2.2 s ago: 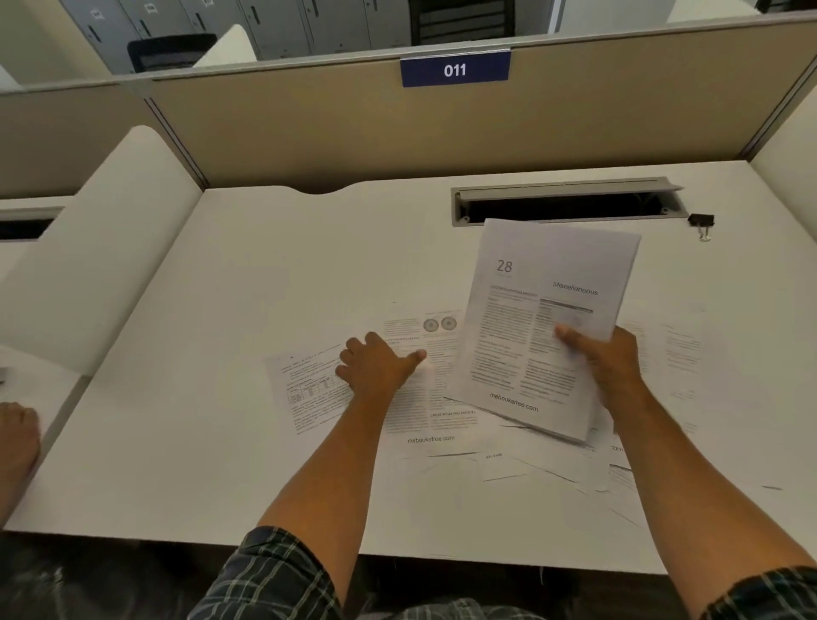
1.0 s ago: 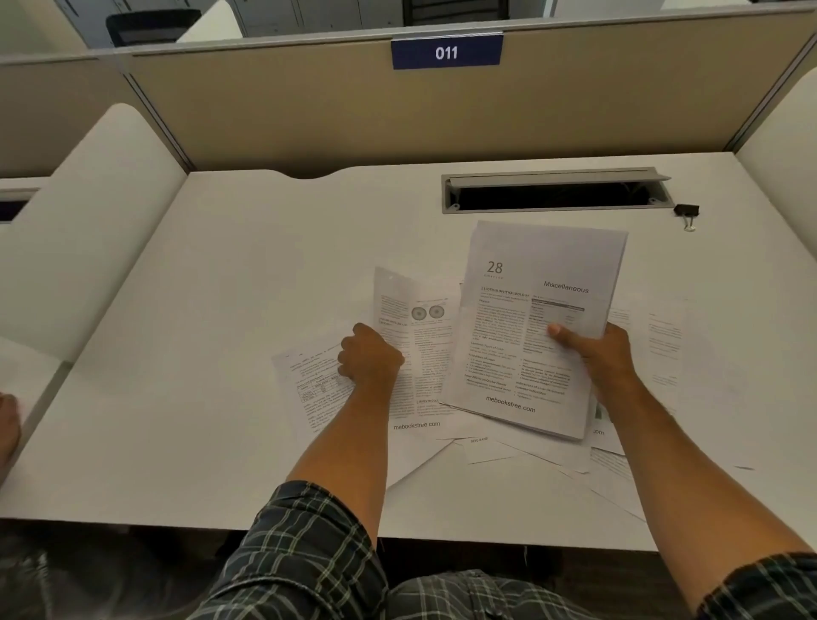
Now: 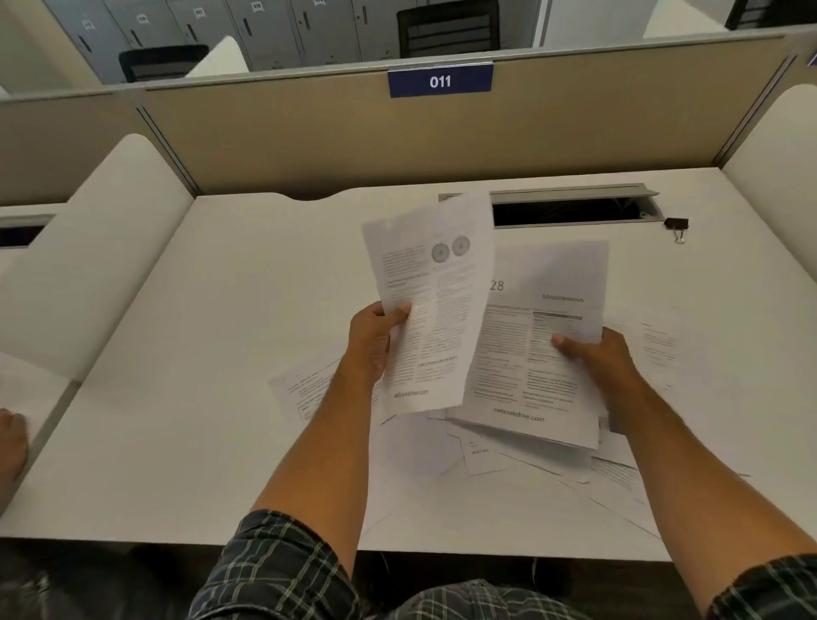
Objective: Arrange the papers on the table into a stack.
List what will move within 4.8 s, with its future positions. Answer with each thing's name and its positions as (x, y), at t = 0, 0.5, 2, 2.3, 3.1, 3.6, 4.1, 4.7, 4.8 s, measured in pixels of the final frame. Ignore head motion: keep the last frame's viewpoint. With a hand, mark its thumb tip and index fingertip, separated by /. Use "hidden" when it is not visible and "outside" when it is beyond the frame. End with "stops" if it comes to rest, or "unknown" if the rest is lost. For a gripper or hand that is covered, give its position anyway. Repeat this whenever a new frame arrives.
stack of printed papers: (530, 341) (520, 330) (598, 318) (596, 315) (597, 323) (594, 320) (502, 313) (498, 291) (493, 310)
sheet with two round diagrams: (430, 303) (497, 315) (590, 316) (589, 315) (590, 323) (588, 322) hidden hidden hidden
sheet with one photo: hidden hidden (487, 362) (482, 357) (457, 295) (438, 259) (497, 313) (498, 294) (493, 312)
left hand: (412, 308)/(412, 305) (468, 316)/(460, 302) (484, 375)/(426, 333) (477, 370)/(430, 342) (415, 304)/(413, 304) (404, 294)/(403, 292) (456, 311)/(441, 310) (463, 313)/(456, 291) (461, 328)/(454, 310)
right hand: (552, 339)/(556, 327) (576, 288)/(537, 294) (606, 332)/(621, 320) (605, 331)/(619, 319) (609, 328)/(626, 319) (606, 320)/(625, 311) (538, 316)/(534, 310) (519, 307)/(528, 286) (517, 325)/(522, 297)

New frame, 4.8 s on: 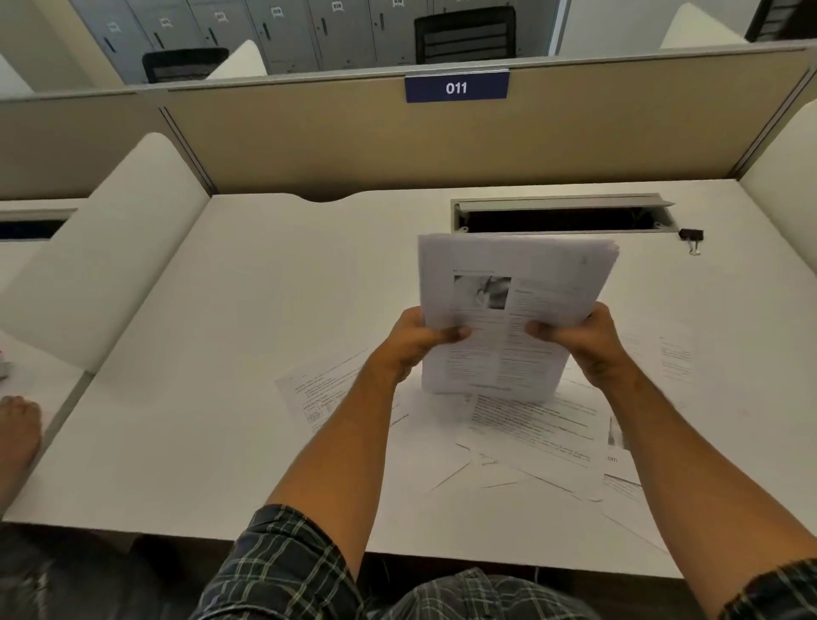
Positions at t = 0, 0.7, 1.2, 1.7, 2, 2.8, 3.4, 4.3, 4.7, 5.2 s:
stack of printed papers: (504, 316) (523, 318) (522, 318) (526, 316) (534, 316) (504, 324) (499, 306) (512, 299) (470, 320) (423, 352)
sheet with one photo: (504, 317) (519, 320) (518, 320) (522, 317) (530, 317) hidden hidden hidden hidden hidden
sheet with a printed table: (365, 423) (365, 427) (401, 414) (397, 412) (397, 393) (476, 331) (493, 313) (511, 301) (473, 319) (425, 349)
exam sheets with bold heading: (537, 418) (537, 418) (537, 418) (537, 418) (537, 418) (537, 418) (537, 418) (537, 418) (537, 418) (545, 378)
left hand: (471, 333)/(464, 314) (383, 372)/(345, 364) (393, 362)/(346, 340) (387, 368)/(350, 369) (376, 342)/(361, 350) (444, 280)/(407, 265) (457, 278)/(453, 275) (484, 315)/(479, 287) (441, 318)/(435, 308) (399, 346)/(392, 337)
right hand: (528, 331)/(534, 303) (538, 320)/(550, 305) (537, 321)/(548, 307) (541, 320)/(552, 306) (549, 318)/(561, 304) (522, 326)/(526, 314) (545, 279)/(524, 282) (527, 320)/(541, 290) (525, 315)/(523, 306) (490, 405)/(520, 344)

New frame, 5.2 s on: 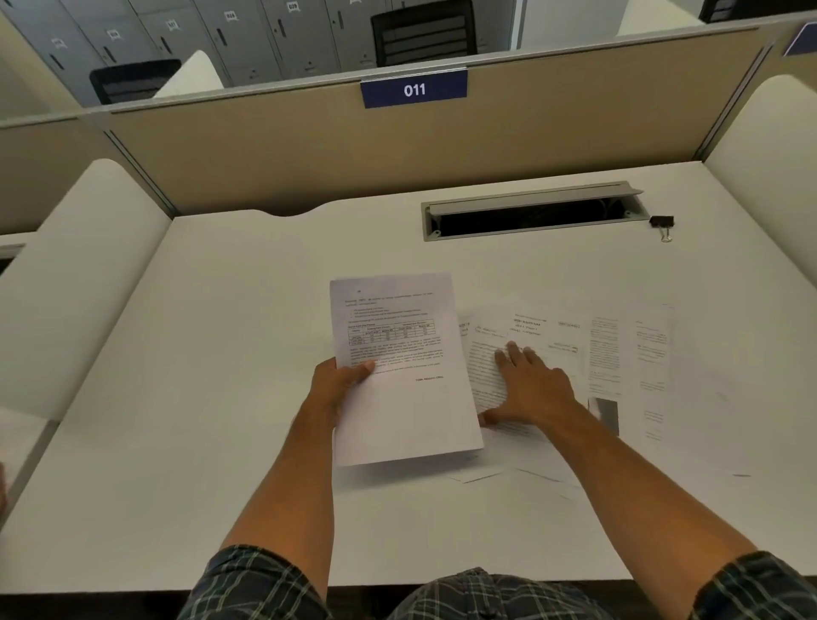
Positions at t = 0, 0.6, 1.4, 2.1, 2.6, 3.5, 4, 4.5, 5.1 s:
stack of printed papers: (402, 368) (389, 370) (382, 373) (380, 375) (374, 371) (402, 382) (405, 393) (416, 393) (424, 384)
sheet with a printed table: (402, 368) (389, 370) (382, 373) (380, 375) (374, 371) (402, 382) hidden hidden hidden
exam sheets with bold heading: (526, 386) (526, 371) (528, 372) (527, 371) (519, 365) (506, 338) (445, 376) (453, 386) (427, 379)
left hand: (376, 365)/(369, 356) (367, 370)/(362, 361) (358, 378)/(353, 366) (357, 377)/(353, 364) (351, 372)/(346, 358) (375, 377)/(371, 365) (391, 382)/(395, 373) (380, 343)/(402, 359) (390, 354)/(393, 352)
right hand: (474, 418)/(501, 350) (457, 438)/(460, 382) (470, 437)/(471, 395) (471, 462)/(457, 385) (484, 383)/(487, 387) (496, 322)/(500, 322) (403, 411)/(402, 399) (419, 407)/(407, 362) (402, 436)/(401, 406)

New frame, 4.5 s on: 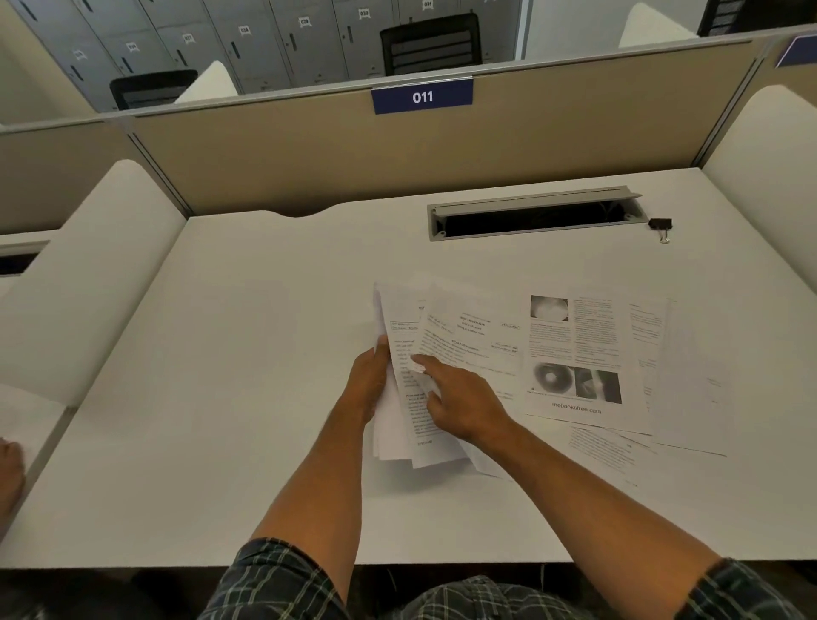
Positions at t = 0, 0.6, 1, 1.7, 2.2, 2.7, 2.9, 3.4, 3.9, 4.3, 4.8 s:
stack of printed papers: (421, 381) (429, 372) (436, 341) (449, 316) (463, 335) (472, 332) (479, 332) (521, 345) (521, 352) (506, 352) (487, 356)
exam sheets with bold heading: (457, 373) (433, 366) (436, 341) (449, 313) (463, 339) (472, 341) (479, 337) (521, 345) (521, 352) (506, 352) hidden
sheet with dense text and blank back: hidden hidden hidden hidden hidden hidden hidden (429, 374) (420, 364) (458, 312) (472, 294)
left hand: (387, 333)/(408, 349) (397, 343)/(400, 342) (399, 323)/(405, 317) (416, 329)/(417, 304) (444, 339)/(435, 314) (451, 351)/(444, 322) (453, 340)/(449, 320) (419, 390)/(358, 368) (390, 368)/(373, 371) (467, 326)/(465, 329) (534, 368)/(518, 346)
right hand: (424, 392)/(414, 350) (409, 416)/(407, 390) (484, 325)/(486, 310) (490, 329)/(493, 310) (486, 352)/(489, 317) (495, 362)/(502, 330) (496, 348)/(505, 315) (542, 337)/(557, 322) (546, 345)/(559, 331) (523, 344)/(534, 329) (512, 338)/(514, 320)

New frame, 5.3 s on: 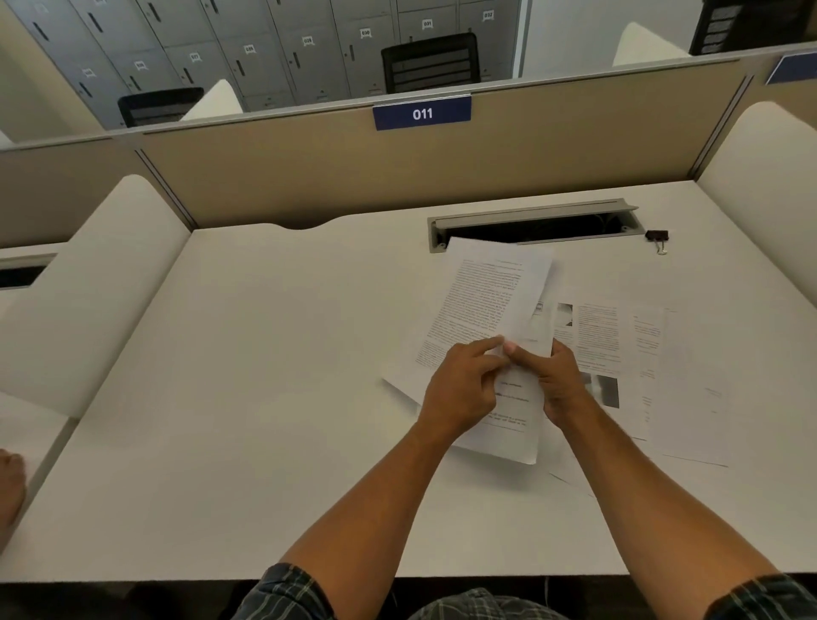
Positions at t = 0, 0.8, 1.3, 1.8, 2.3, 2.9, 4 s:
stack of printed papers: (492, 367) (478, 335) (460, 338) (459, 335) (457, 343) (430, 378) (432, 386)
sheet with dense text and blank back: (467, 320) (468, 331) (460, 338) (459, 340) (457, 343) (430, 378) (431, 397)
sheet with eye photos: (585, 358) (585, 358) (585, 358) (585, 358) (585, 358) (579, 345) (435, 347)
left hand: (500, 369)/(509, 352) (430, 345)/(428, 325) (435, 344)/(425, 323) (437, 346)/(429, 317) (437, 355)/(429, 333) (410, 371)/(403, 360) (411, 356)/(398, 346)
right hand: (506, 344)/(508, 332) (530, 347)/(523, 321) (486, 343)/(488, 316) (484, 347)/(489, 316) (477, 351)/(486, 328) (504, 400)/(543, 363) (430, 391)/(422, 379)

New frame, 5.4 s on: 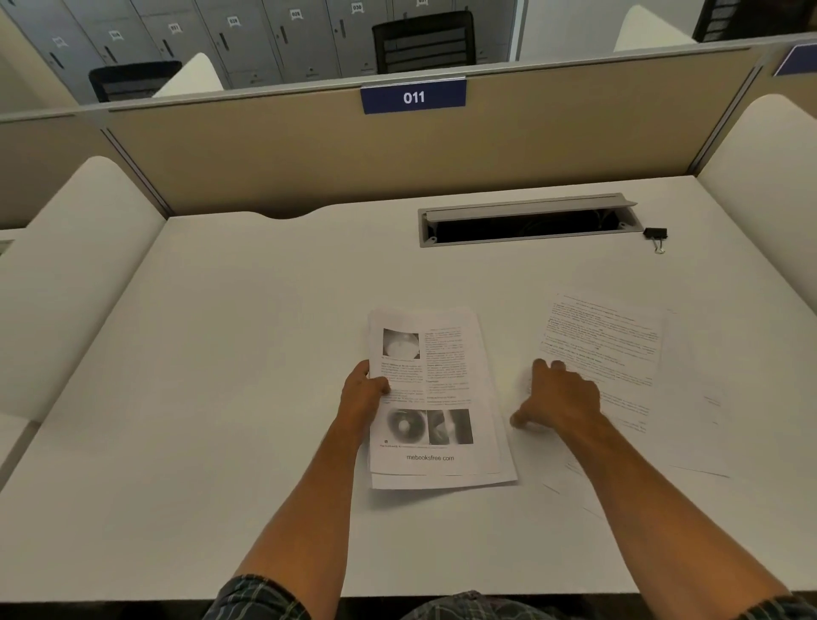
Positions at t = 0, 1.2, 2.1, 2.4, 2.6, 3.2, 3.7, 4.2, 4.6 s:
stack of printed papers: (434, 396) (438, 401) (445, 392) (445, 393) (444, 398) (445, 400) (445, 391) (462, 331) (458, 334)
sheet of typed questions: (595, 368) (442, 388) (444, 382) (442, 384) (439, 389) hidden hidden hidden hidden
sheet with a table and blank back: (687, 401) (687, 401) (624, 392) (605, 365) (506, 312) (457, 381) (444, 381) (462, 325) (458, 333)
left hand: (384, 390)/(388, 372) (396, 368)/(403, 367) (410, 379)/(380, 333) (410, 378)/(375, 335) (409, 381)/(383, 342) (404, 372)/(389, 341) (404, 363)/(388, 350) (415, 324)/(411, 304) (431, 341)/(423, 303)
right hand: (513, 422)/(541, 374) (404, 446)/(399, 391) (566, 409)/(576, 399) (567, 373)/(572, 371) (500, 323)/(502, 332) (517, 386)/(530, 399) (494, 421)/(515, 417) (491, 327)/(490, 306) (485, 341)/(489, 304)

